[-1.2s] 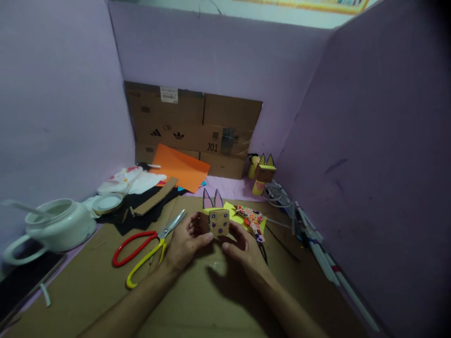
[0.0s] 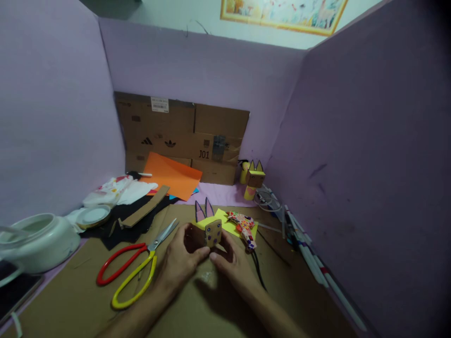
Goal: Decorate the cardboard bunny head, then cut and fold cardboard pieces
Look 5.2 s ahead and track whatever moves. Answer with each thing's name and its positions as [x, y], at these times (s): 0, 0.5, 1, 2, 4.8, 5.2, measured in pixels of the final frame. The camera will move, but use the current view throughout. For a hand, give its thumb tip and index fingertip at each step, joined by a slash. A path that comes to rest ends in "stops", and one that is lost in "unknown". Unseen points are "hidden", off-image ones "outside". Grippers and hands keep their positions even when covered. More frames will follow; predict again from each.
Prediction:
cardboard bunny head with pink ears: [209, 230] [211, 232] [213, 239] [223, 187] [217, 185] [217, 185]
narrow cardboard strip: [145, 207] [145, 207] [145, 207] [145, 207] hidden [119, 189]
orange paper sheet: [171, 176] [171, 176] [171, 176] [171, 176] hidden [152, 190]
left hand: [207, 246]/[197, 227] [209, 247]/[203, 229] [212, 254]/[198, 232] [189, 235]/[186, 231] unknown
right hand: [212, 254]/[212, 228] [222, 241]/[219, 232] [212, 256]/[217, 229] [218, 186]/[220, 182] unknown

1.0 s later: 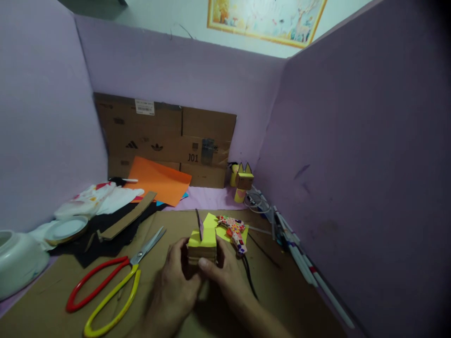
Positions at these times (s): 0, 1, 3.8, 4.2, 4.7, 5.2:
cardboard bunny head with pink ears: [202, 247] [209, 189] stops
narrow cardboard strip: [129, 217] [129, 217] hidden [96, 198] [91, 197] [69, 199]
orange paper sheet: [159, 180] [159, 180] hidden [135, 197] [141, 184] [166, 150]
left hand: [200, 264]/[186, 241] [175, 244]/[173, 241] unknown
right hand: [199, 266]/[204, 236] [207, 190]/[209, 186] unknown

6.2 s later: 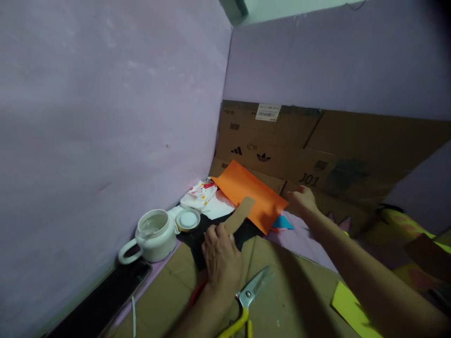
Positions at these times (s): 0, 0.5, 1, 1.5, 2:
large flattened Adidas cardboard box: [292, 160] [292, 160] [292, 158] [290, 157] [295, 148]

